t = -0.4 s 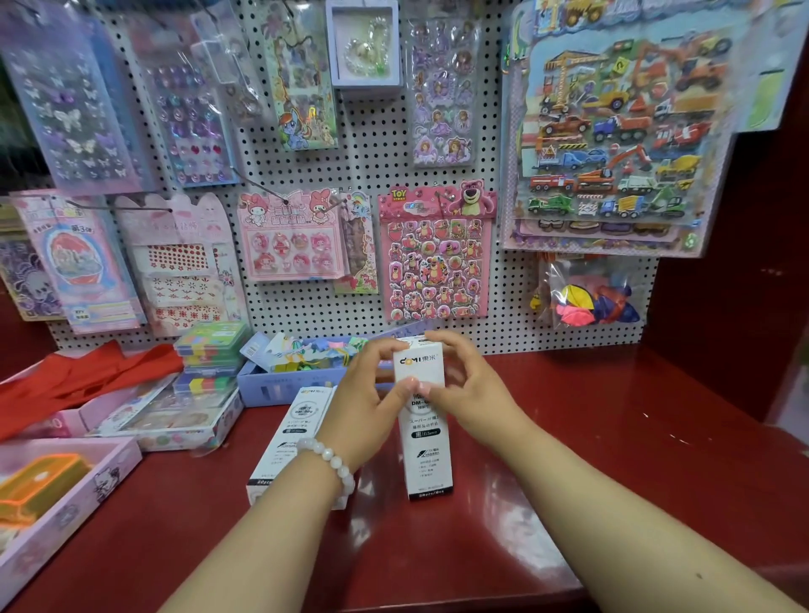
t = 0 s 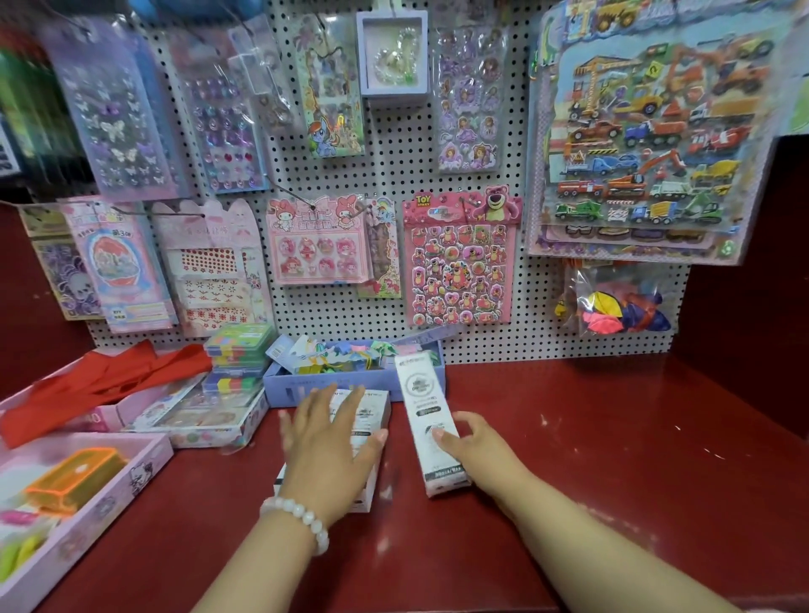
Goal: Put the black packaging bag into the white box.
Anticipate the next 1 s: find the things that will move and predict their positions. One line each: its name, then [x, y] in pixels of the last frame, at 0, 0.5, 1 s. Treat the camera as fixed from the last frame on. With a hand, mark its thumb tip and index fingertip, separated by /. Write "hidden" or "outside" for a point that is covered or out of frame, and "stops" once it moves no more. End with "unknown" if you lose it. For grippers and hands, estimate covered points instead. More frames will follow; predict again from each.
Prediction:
white box with black print: [430, 423] [389, 441] [360, 438]
white box with black print: [301, 445] [307, 439] [275, 438]
white box with black print: [360, 445] [348, 441] [319, 439]
left hand: [380, 432]/[361, 379] [366, 495]/[347, 438] [339, 479]/[340, 437]
right hand: [431, 433]/[447, 418] [376, 491]/[394, 425] [351, 482]/[373, 423]

